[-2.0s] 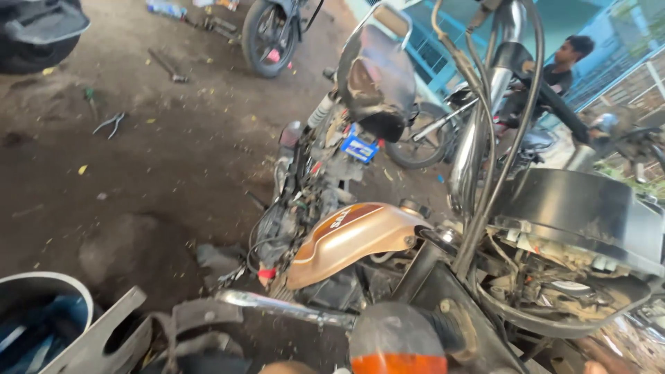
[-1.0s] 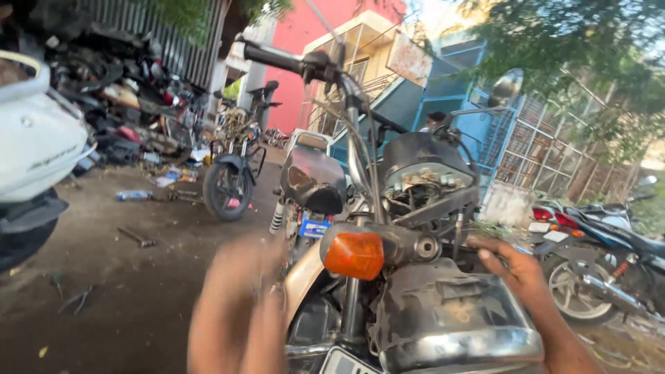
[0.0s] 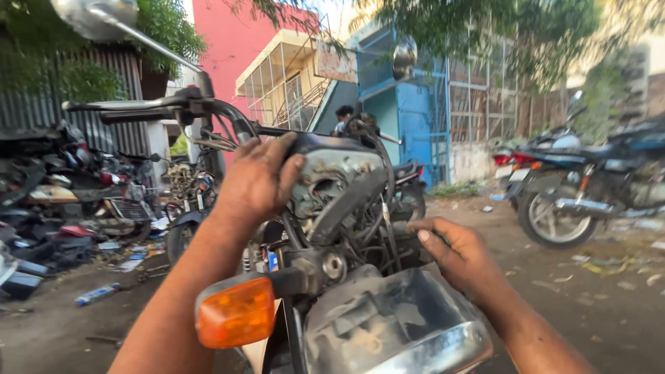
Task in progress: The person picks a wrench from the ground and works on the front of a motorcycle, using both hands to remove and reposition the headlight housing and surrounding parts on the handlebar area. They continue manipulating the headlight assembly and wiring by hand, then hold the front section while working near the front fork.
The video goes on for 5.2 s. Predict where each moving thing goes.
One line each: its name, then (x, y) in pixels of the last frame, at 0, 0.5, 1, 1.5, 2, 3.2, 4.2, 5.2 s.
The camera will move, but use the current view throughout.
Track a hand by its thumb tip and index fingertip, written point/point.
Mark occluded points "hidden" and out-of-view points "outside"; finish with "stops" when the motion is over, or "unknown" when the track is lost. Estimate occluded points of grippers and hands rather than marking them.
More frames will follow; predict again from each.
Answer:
black speedometer cluster housing: (335, 175) (330, 177) (333, 174) (339, 179) (342, 181) (346, 185) (357, 189) (360, 190)
left hand: (298, 161)/(289, 135) (294, 159)/(290, 147) (301, 153)/(295, 146) (304, 161)/(299, 149) (309, 163)/(301, 151) (321, 162)/(304, 156) (335, 179)/(325, 143) (342, 182)/(327, 145)
right hand: (424, 237)/(411, 230) (421, 237)/(409, 232) (430, 235)/(417, 230) (434, 242)/(421, 237) (437, 244)/(422, 239) (444, 251)/(429, 246) (458, 235)/(452, 235) (450, 250)/(439, 241)

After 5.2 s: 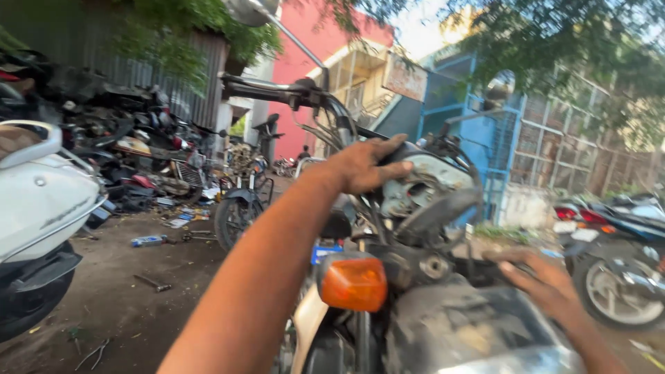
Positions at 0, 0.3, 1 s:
black speedometer cluster housing: (426, 182) (427, 186) (442, 171)
left hand: (412, 168)/(402, 133) (421, 169)/(405, 141) (464, 221)/(426, 168)
right hand: (506, 269)/(495, 258) (498, 274)/(489, 266) (482, 261)/(480, 254)

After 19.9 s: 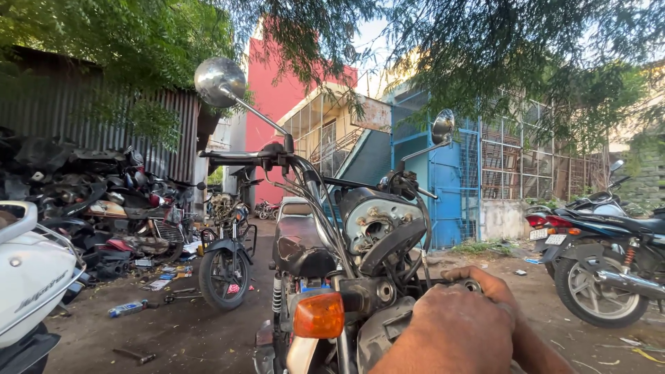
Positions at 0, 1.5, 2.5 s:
left hand: (489, 356)/(485, 332) (486, 369)/(476, 327) (488, 371)/(480, 337)

